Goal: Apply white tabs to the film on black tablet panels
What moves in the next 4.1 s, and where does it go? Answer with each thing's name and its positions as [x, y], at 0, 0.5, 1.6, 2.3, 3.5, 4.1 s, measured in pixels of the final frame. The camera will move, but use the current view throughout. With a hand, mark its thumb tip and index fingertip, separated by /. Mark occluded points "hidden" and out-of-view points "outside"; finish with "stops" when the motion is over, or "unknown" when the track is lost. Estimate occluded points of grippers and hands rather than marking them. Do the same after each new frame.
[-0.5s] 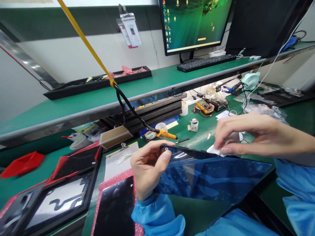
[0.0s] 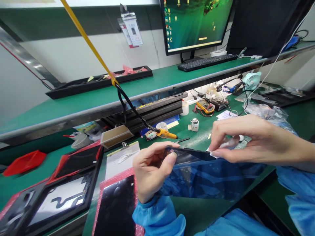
black tablet panel: [209, 174] [219, 181] [209, 181] [205, 178] [219, 192] [225, 188]
white cleaning wipe: [215, 151] [204, 153] [211, 155] [209, 153] [194, 144] [222, 146]
left hand: [177, 150]/[181, 148] [187, 151]/[190, 148] [181, 149]/[182, 148] [180, 150]/[183, 148] [210, 161]/[208, 157] [179, 144]/[179, 141]
right hand: [211, 152]/[214, 154] [199, 150]/[204, 153] [203, 155]/[216, 156] [203, 155]/[215, 155] [188, 139]/[197, 142] [213, 140]/[217, 144]

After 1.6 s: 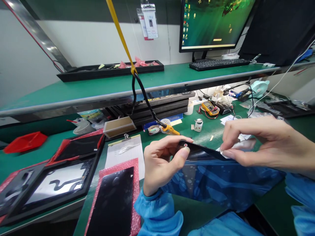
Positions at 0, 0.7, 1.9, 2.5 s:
black tablet panel: [221, 177] [217, 174] [230, 189] [238, 186]
white cleaning wipe: [225, 153] [222, 151] [209, 140] [226, 148]
left hand: [192, 144]/[194, 143] [191, 145]/[195, 143] [222, 159]/[219, 155] [191, 139]/[191, 136]
right hand: [218, 151]/[229, 154] [216, 151]/[227, 153] [204, 135]/[212, 139] [217, 142]/[220, 146]

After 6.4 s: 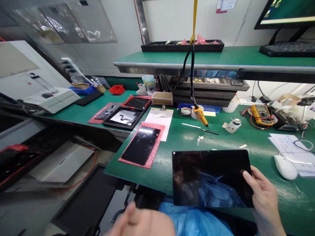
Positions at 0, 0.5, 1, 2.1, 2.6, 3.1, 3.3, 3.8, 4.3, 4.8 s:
black tablet panel: [213, 178] [188, 208] hidden [197, 188] [195, 179] [193, 184] [192, 184] [191, 184] [193, 183] [195, 183]
white utility knife: hidden [226, 168] [214, 172] [214, 164] stops
thin black tweezers: [210, 132] [210, 132] [210, 132] [205, 135] [188, 154] [172, 160] [172, 160] [174, 160] [179, 161] [181, 160]
right hand: [238, 169]/[236, 164] [219, 191]/[209, 187] [213, 171]/[212, 168] [205, 135]/[209, 135] [196, 153]/[194, 153] [175, 161]/[182, 164] [176, 161]/[183, 164] [177, 160]/[183, 164] [174, 161]/[183, 163] [176, 163]/[182, 163]

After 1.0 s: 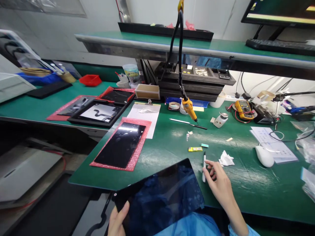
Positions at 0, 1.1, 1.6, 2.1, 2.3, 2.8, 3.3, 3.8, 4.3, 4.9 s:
black tablet panel: hidden [188, 187] [185, 177] [183, 183] [181, 183] [181, 184] [183, 182] [185, 182] [185, 181] [182, 182]
white utility knife: [204, 168] [205, 160] stops
thin black tweezers: [199, 127] [195, 130] [176, 151] [158, 160] [158, 159] [160, 159] [167, 159] stops
right hand: [203, 166]/[202, 163] [194, 130]/[198, 131] [186, 149]/[183, 149] [163, 160]/[170, 162] [164, 160]/[172, 162] [164, 159]/[171, 163] [162, 160]/[171, 161] [164, 162]/[171, 161] [162, 161]/[171, 162] [164, 159]/[173, 162]

